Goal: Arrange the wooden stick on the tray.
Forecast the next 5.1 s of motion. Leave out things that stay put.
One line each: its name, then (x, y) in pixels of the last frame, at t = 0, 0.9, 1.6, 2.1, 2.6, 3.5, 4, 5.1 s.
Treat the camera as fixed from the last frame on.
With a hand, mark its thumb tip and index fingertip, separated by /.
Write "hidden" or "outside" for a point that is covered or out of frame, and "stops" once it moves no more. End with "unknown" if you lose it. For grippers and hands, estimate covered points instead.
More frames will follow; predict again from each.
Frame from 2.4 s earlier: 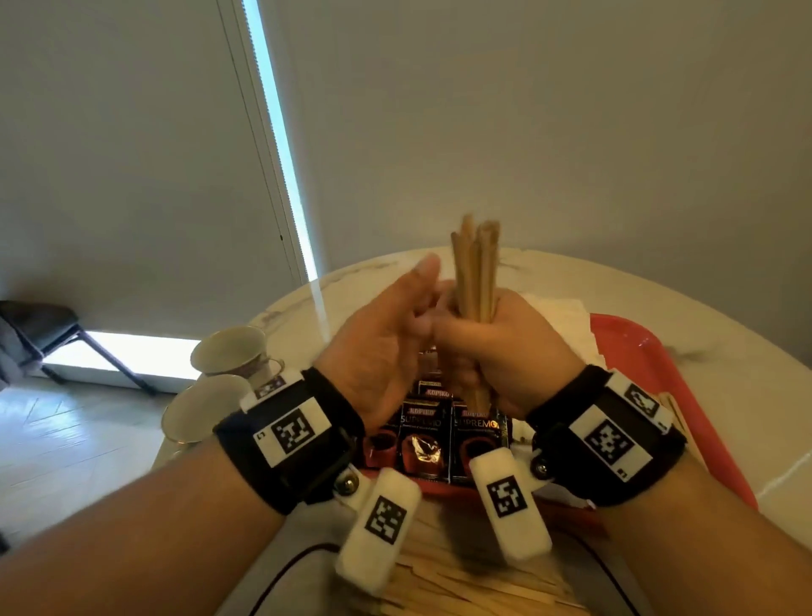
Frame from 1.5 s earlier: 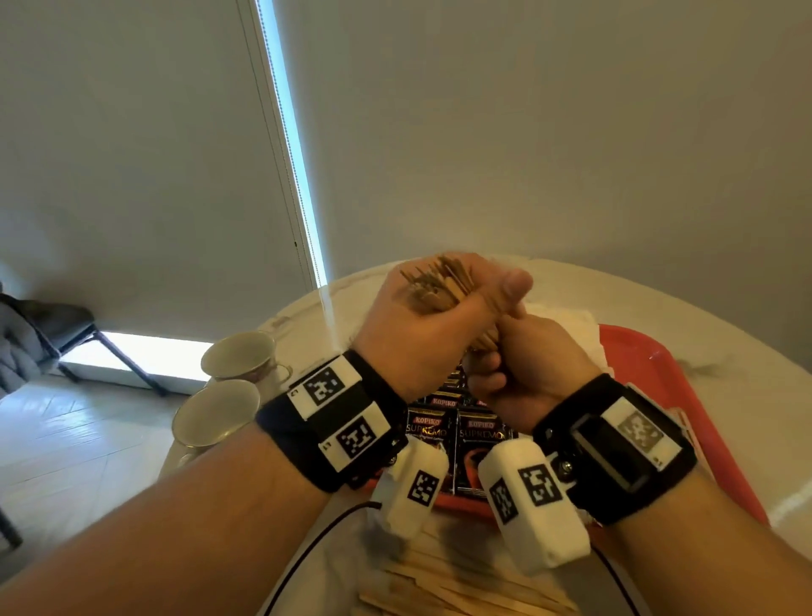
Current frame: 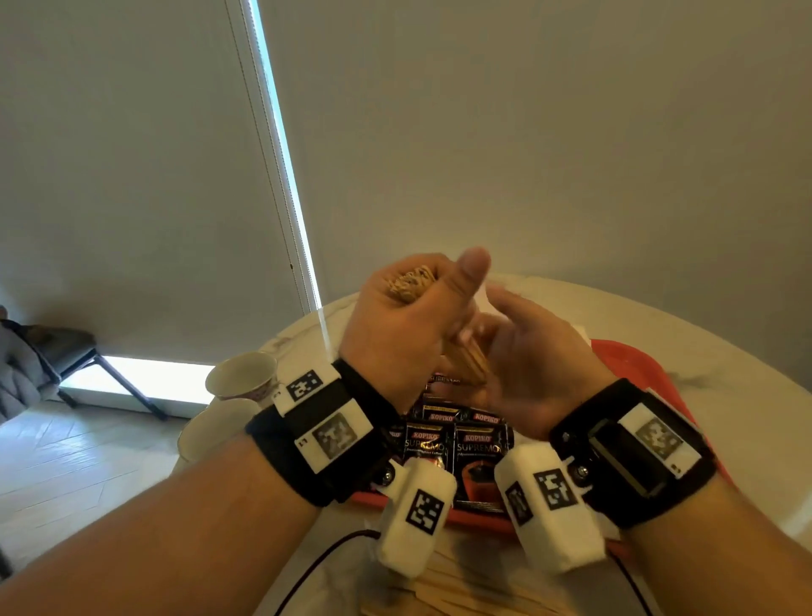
bundle of wooden stir sticks: (444, 324) hidden (553, 364) (637, 358) (628, 383) (633, 397) (633, 397) (628, 384)
bundle of wooden stir sticks: (469, 591) (469, 591) (469, 591) (469, 591) (469, 591) hidden hidden outside
left hand: (495, 256)/(469, 318) (517, 389)/(515, 391) (543, 272)/(531, 294) (617, 302)/(592, 318) (604, 369)/(593, 365) (626, 385)/(623, 369) (622, 387)/(615, 375) outside/(490, 587)
right hand: (487, 285)/(440, 322) (445, 398)/(408, 365) (522, 356)/(566, 346) (603, 341)/(627, 354) (596, 370)/(627, 375) (631, 373)/(636, 367) (632, 375)/(632, 370) outside/(494, 562)

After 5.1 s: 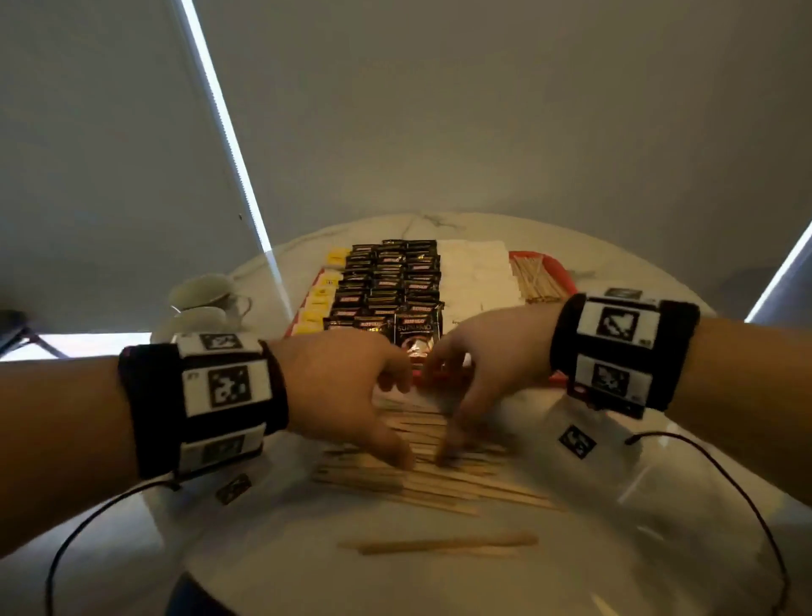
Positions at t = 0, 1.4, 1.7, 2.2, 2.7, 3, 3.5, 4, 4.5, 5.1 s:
bundle of wooden stir sticks: (425, 457) (370, 346) (391, 354) (397, 331) (406, 292) (415, 232) (465, 193) (422, 222) (362, 243) (374, 246)
bundle of wooden stir sticks: hidden (373, 492) (373, 492) (427, 442) (393, 437) stops
left hand: (425, 463)/(420, 395) (326, 351)/(312, 310) (363, 476)/(382, 445) (422, 450)/(425, 426) (364, 189)/(390, 184) (355, 146)/(380, 155) (362, 203)/(424, 246) (357, 173)/(411, 204) (321, 168)/(344, 205) (379, 202)/(358, 186)
right hand: (441, 437)/(424, 387) (351, 372)/(352, 367) (359, 368)/(351, 358) (375, 338)/(367, 338) (333, 262)/(368, 276) (360, 190)/(384, 219) (415, 142)/(421, 192) (359, 225)/(375, 238) (372, 194)/(367, 232) (379, 205)/(378, 224)

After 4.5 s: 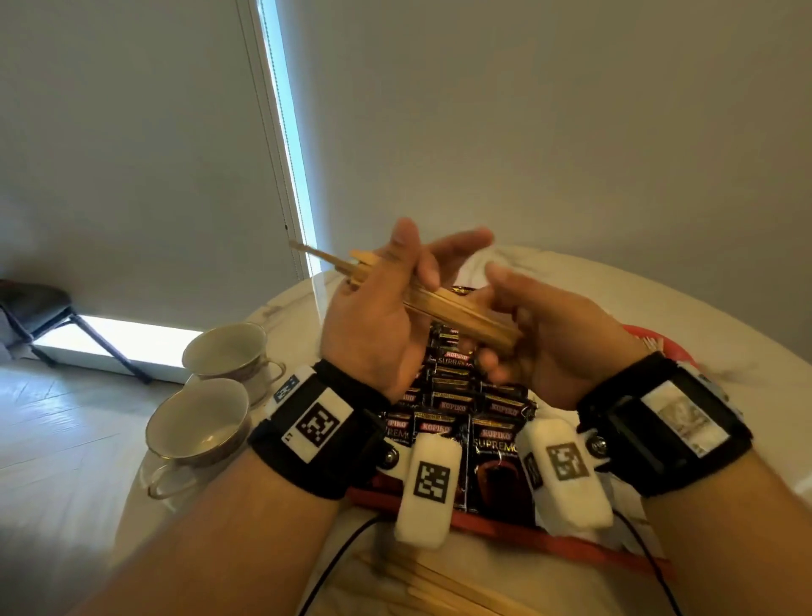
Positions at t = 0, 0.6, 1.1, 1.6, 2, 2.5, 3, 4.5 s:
bundle of wooden stir sticks: (431, 302) (439, 302) (442, 302) (454, 288) (459, 281) (568, 372) (742, 455) (738, 492)
left hand: (406, 225)/(433, 288) (482, 283)/(453, 252) (450, 251)/(426, 192) (466, 229)/(471, 202) (492, 187)/(491, 215) (547, 229)/(568, 224) (720, 377)/(690, 383) (725, 522)/(711, 454)
right hand: (473, 269)/(454, 314) (479, 282)/(467, 299) (462, 289)/(456, 305) (467, 276)/(456, 296) (462, 276)/(452, 302) (520, 365)/(556, 351) (692, 422)/(702, 429) (752, 469)/(730, 458)

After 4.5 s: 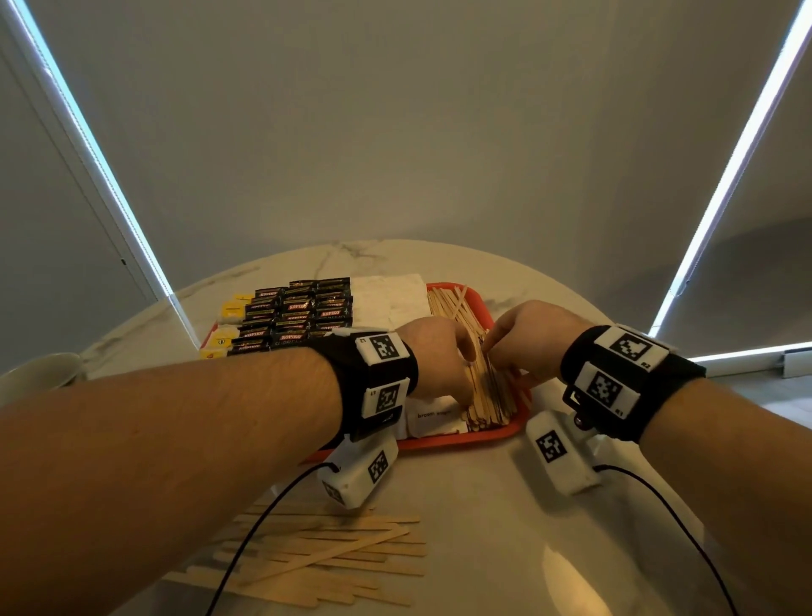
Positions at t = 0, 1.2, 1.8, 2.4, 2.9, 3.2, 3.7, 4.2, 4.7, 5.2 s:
bundle of wooden stir sticks: (485, 375) (446, 372) (446, 372) (446, 372) (446, 372) (446, 372) (446, 372) (446, 372) (446, 372) hidden
bundle of wooden stir sticks: (311, 556) (260, 537) (235, 541) (213, 535) (190, 434) (206, 420) (117, 373) (79, 429) (18, 463) (54, 447)
left hand: (477, 397)/(474, 356) outside/(212, 500) (184, 566)/(208, 517) (155, 545)/(171, 538) (123, 400)/(134, 356) (65, 315)/(125, 304) (29, 352)/(198, 374) (47, 378)/(114, 396) (12, 371)/(23, 422) (80, 366)/(64, 403)
right hand: (495, 357)/(485, 355) outside/(276, 517) (264, 552)/(257, 544) (241, 552)/(219, 534) (130, 485)/(146, 484) (85, 389)/(141, 427) outside/(70, 411) (122, 565)/(148, 544) (179, 566)/(195, 545) (168, 463)/(170, 462)

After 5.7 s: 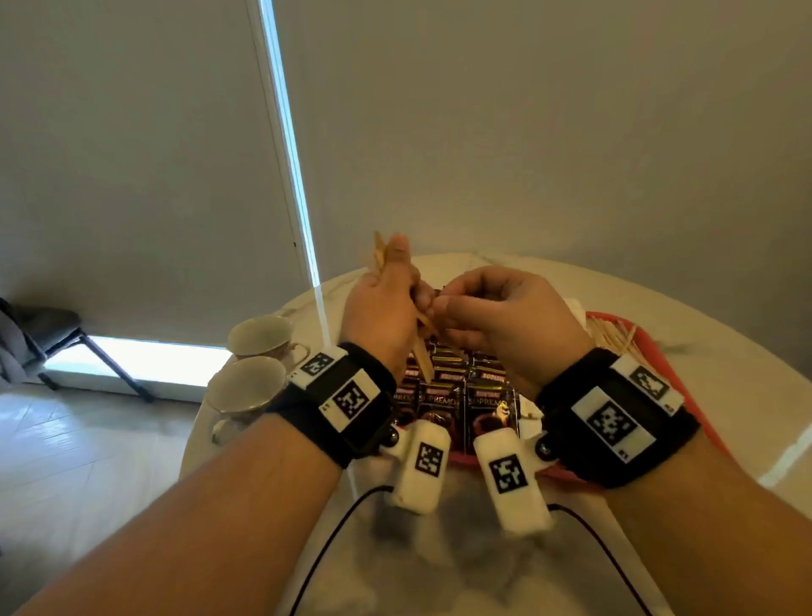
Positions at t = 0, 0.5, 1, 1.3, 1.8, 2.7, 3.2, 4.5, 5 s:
bundle of wooden stir sticks: (403, 309) (441, 246) (446, 254) (440, 245) (457, 245) (579, 263) (664, 332) (641, 356) (633, 346)
left hand: (397, 234)/(423, 294) (466, 191)/(456, 244) (452, 204)/(463, 252) (454, 211)/(434, 183) (444, 197)/(462, 183) (553, 210)/(567, 204) (631, 302)/(624, 306) (616, 339)/(606, 347) (621, 361)/(606, 346)
right hand: (435, 304)/(442, 302) (483, 262)/(435, 286) (478, 274)/(448, 286) (467, 292)/(449, 284) (471, 291)/(450, 291) (555, 273)/(592, 268) (649, 325)/(655, 331) (627, 329)/(635, 334) (629, 341)/(635, 334)

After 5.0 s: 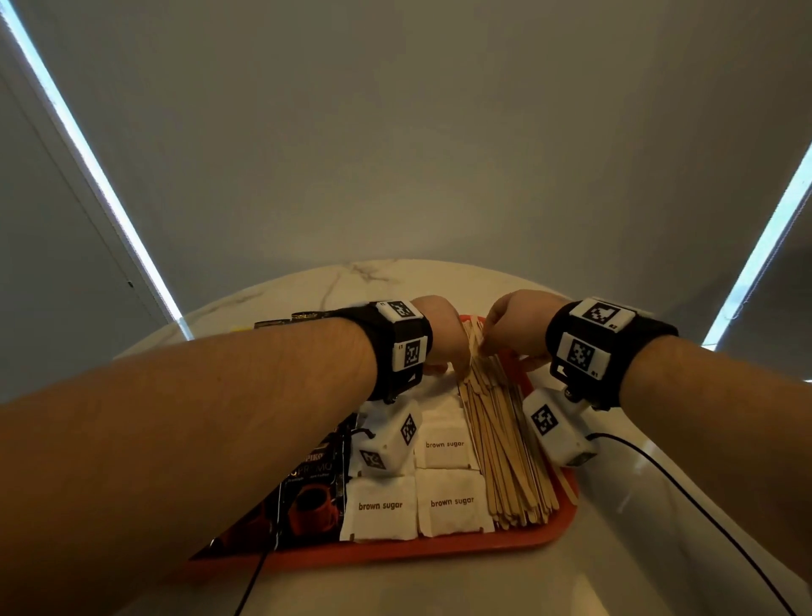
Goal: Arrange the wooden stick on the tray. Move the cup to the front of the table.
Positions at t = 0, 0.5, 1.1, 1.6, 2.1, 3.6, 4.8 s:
red tray of sachets: (374, 441) (374, 441) (374, 441) (374, 441) (374, 441) (273, 346) (215, 376)
left hand: (472, 373)/(461, 356) (461, 349)/(475, 341) (473, 375)/(472, 346) (476, 397)/(472, 364) (451, 424)/(445, 407) (252, 386)/(245, 385) outside
right hand: (478, 349)/(488, 337) (492, 352)/(492, 348) (497, 354)/(496, 348) (526, 388)/(525, 377) (544, 422)/(539, 416) (416, 339)/(420, 344) (15, 441)/(39, 446)

